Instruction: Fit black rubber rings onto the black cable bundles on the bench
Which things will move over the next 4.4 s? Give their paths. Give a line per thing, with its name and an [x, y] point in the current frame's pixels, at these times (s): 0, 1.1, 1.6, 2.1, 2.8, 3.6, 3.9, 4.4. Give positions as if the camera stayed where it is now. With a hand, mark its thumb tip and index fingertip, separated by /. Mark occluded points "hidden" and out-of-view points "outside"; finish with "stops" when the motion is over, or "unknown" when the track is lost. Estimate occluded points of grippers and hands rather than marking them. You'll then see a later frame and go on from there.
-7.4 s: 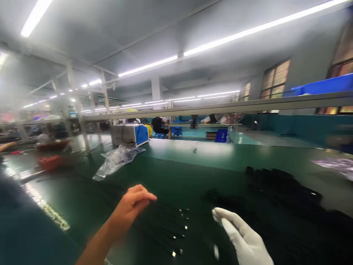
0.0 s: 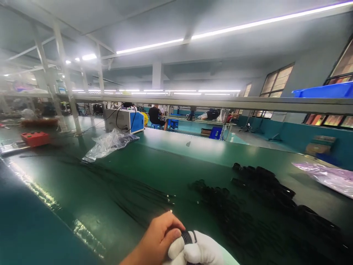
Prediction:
black cable with metal plugs: [188, 239] [195, 257] [200, 252] [191, 243] [190, 243] [185, 245] [194, 243] [234, 212]
left hand: [178, 231]/[183, 232] [185, 249]/[195, 240] [196, 239]/[207, 244] [182, 231]/[195, 237] [177, 223]/[184, 216] [172, 228]/[178, 229] [177, 224]/[180, 221] [199, 245]/[205, 239]

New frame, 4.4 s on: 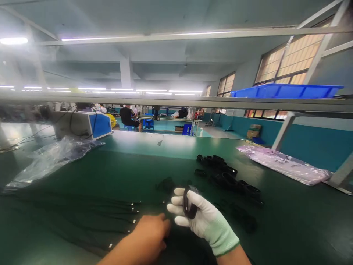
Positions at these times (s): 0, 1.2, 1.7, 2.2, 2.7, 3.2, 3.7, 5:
black cable with metal plugs: [189, 202] [163, 229] [153, 233] [156, 240] [155, 232] [150, 234] [147, 231] [140, 237]
black rubber ring: hidden hidden [149, 226] [155, 232] [155, 224] [149, 228] [147, 227] [140, 232]
left hand: [163, 244]/[169, 236] [134, 264]/[138, 264] outside/[157, 224] [143, 250]/[141, 259] [141, 220]/[152, 204] [140, 223]/[148, 212] [147, 216]/[145, 215] [133, 228]/[145, 222]
right hand: [189, 192]/[178, 191] [153, 254]/[151, 234] [147, 254]/[151, 206] [141, 243]/[142, 231] [151, 255]/[137, 224] [153, 211]/[136, 234] [139, 248]/[138, 228] [139, 257]/[132, 230]

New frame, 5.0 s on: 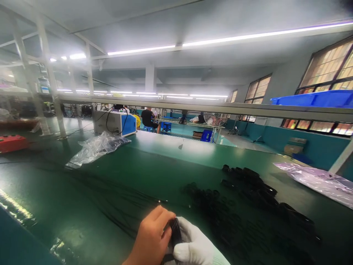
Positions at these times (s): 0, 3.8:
left hand: [165, 226]/[176, 222] [120, 164]/[128, 161]
right hand: [180, 254]/[168, 227] [197, 203]/[191, 196]

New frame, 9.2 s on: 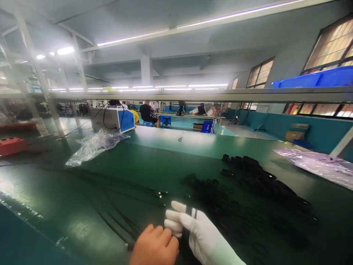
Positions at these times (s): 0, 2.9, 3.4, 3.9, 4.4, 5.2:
black cable with metal plugs: [188, 223] [183, 238] [181, 240] [176, 241] [179, 235] [178, 235]
left hand: [171, 237]/[169, 249] [173, 231]/[185, 234] [170, 226]/[175, 218] [169, 228]/[169, 226] [169, 261]/[172, 256] [166, 225]/[172, 222]
right hand: [180, 213]/[174, 206] [178, 240]/[173, 234] [177, 243]/[162, 236] [166, 245]/[160, 243] [175, 229]/[165, 231] [171, 247]/[166, 245]

